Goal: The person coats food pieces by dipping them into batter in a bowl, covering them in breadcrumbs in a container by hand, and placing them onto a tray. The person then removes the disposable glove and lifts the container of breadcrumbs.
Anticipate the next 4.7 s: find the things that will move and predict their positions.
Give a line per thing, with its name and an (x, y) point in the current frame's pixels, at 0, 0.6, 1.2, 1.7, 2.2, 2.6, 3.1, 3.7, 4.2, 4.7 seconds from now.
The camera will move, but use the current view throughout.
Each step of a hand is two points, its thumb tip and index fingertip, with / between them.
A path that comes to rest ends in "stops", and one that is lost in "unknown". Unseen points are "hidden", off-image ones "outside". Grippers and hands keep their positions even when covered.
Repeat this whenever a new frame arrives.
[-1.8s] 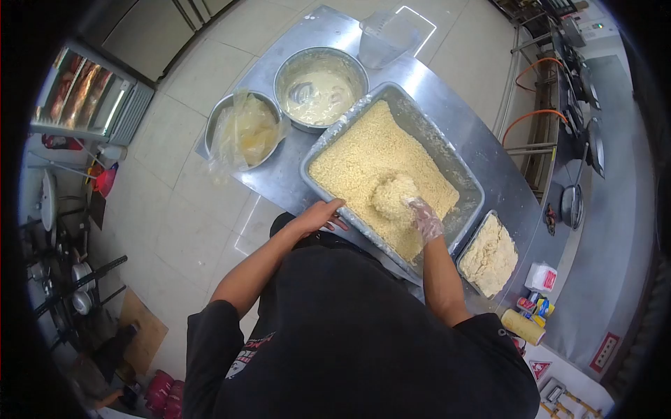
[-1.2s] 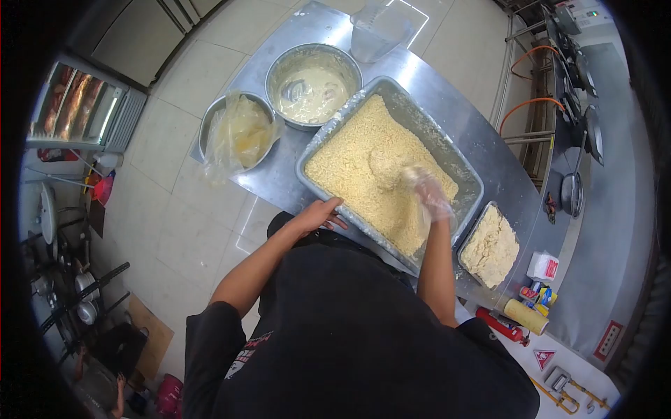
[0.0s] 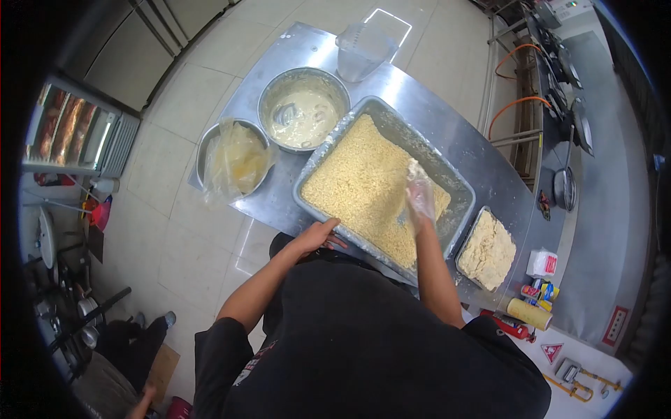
breaded food piece: hidden hidden (387, 187) (424, 189) (385, 184) (385, 184) (383, 176) (381, 167) (395, 188) (419, 192)
right hand: (399, 186)/(405, 174) (407, 190)/(406, 193) (391, 184)/(389, 176) (433, 210)/(428, 199) (403, 200)/(406, 201) (383, 206)/(369, 209) (397, 206)/(409, 185) (369, 163)/(384, 157) (400, 182)/(394, 180) (417, 200)/(423, 204)

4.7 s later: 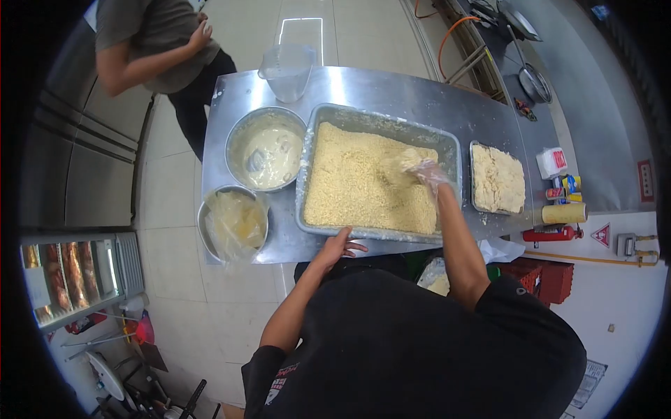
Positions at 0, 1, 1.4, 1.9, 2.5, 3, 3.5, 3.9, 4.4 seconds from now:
breaded food piece: (405, 163) (357, 164) (363, 166) (370, 170) (377, 173) (369, 161) (400, 161) (357, 164) (357, 164)
right hand: (407, 171)/(414, 171) (362, 200)/(357, 197) (378, 168)/(359, 175) (357, 146)/(382, 145) (367, 177)/(375, 163) (371, 169)/(372, 161) (394, 167)/(394, 166) (387, 159)/(391, 145) (360, 180)/(345, 188)

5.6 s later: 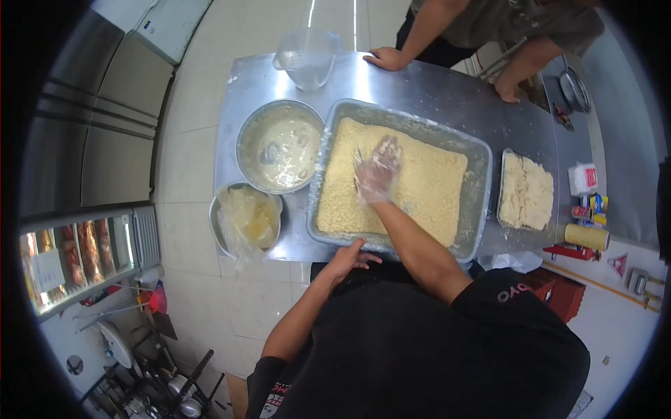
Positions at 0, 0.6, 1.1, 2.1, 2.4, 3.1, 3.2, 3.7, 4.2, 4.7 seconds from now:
breaded food piece: (377, 162) (394, 167) (442, 158) (381, 150) (387, 156) (397, 167) (399, 162) (395, 149) (418, 151) (427, 159)
left hand: (365, 239)/(373, 248) (365, 239)/(374, 247) (365, 238)/(374, 249) (365, 239)/(374, 249) (366, 239)/(373, 249) (364, 242)/(374, 250) (359, 247)/(369, 252) (273, 290)/(286, 285) (304, 289)/(311, 288) (307, 283)/(312, 275)
right hand: (362, 157)/(386, 140) (391, 174)/(392, 164) (430, 163)/(439, 162) (385, 171)/(357, 175) (431, 159)/(420, 160) (390, 159)/(390, 158) (400, 155)/(397, 157) (393, 153)/(393, 146) (406, 165)/(426, 153) (423, 175)/(438, 159)

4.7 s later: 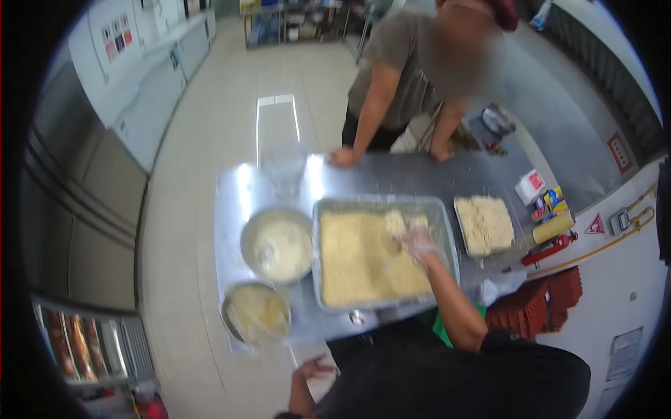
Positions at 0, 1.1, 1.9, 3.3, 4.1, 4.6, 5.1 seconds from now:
breaded food piece: (395, 225) (384, 241) (402, 235) (395, 231) (387, 227) (394, 233) (388, 233)
left hand: (323, 361)/(325, 355) (350, 385)/(348, 383) (344, 379)/(343, 378) (327, 360)/(325, 361) (322, 368)/(321, 368) (307, 364)/(305, 364) (311, 358)/(311, 356)
right hand: (397, 238)/(403, 223) (388, 257)/(378, 256) (402, 235)/(402, 232) (378, 253)/(375, 250) (371, 226)/(393, 217) (388, 238)/(393, 230) (390, 236)/(391, 233)

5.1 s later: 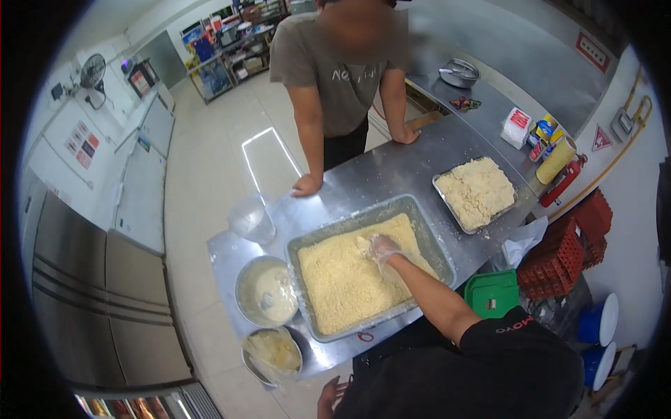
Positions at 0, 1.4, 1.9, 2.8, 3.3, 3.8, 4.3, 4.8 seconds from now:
breaded food piece: (366, 246) (459, 178) (471, 206) (461, 206) (459, 205) (464, 205) stops
left hand: (337, 379)/(339, 377) (401, 344)/(399, 345) (407, 353)/(405, 354) (392, 347)/(389, 348) (412, 372)/(412, 371) (352, 368)/(367, 371) (448, 254)/(434, 246) (370, 260)/(368, 258)
right hand: (369, 248)/(372, 243) (472, 179)/(464, 163) (472, 190)/(458, 191) (457, 202)/(456, 187) (438, 205)/(443, 181) (446, 205)/(452, 182) (398, 243)/(390, 249) (390, 256)/(377, 258)

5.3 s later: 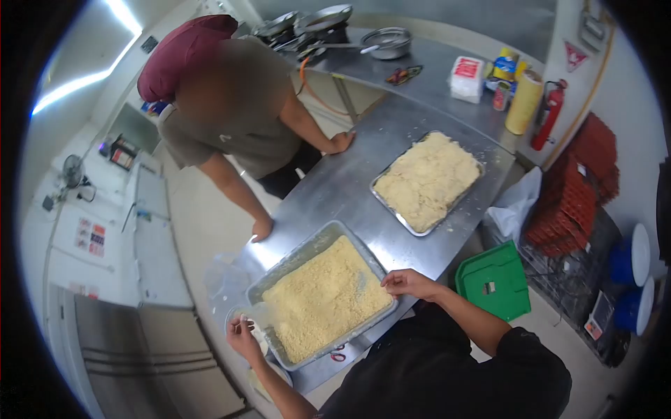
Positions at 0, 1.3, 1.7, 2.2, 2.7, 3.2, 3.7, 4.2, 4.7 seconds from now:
green trash bin lid: (493, 282) (504, 293) (509, 295) (523, 289) stops
left hand: (243, 317)/(244, 319) (324, 359)/(327, 365) (333, 373)/(336, 377) (323, 379)/(323, 383) (314, 364)/(314, 359) (322, 353)/(318, 323) (345, 416)/(316, 401) (297, 344)/(300, 320) outside
right hand: (390, 293)/(380, 286) (471, 333)/(473, 331) (459, 334)/(469, 324) (403, 340)/(391, 357) (321, 372)/(307, 359) (320, 371)/(322, 330) (307, 313)/(307, 289) (296, 389)/(271, 379) (426, 299)/(433, 280)

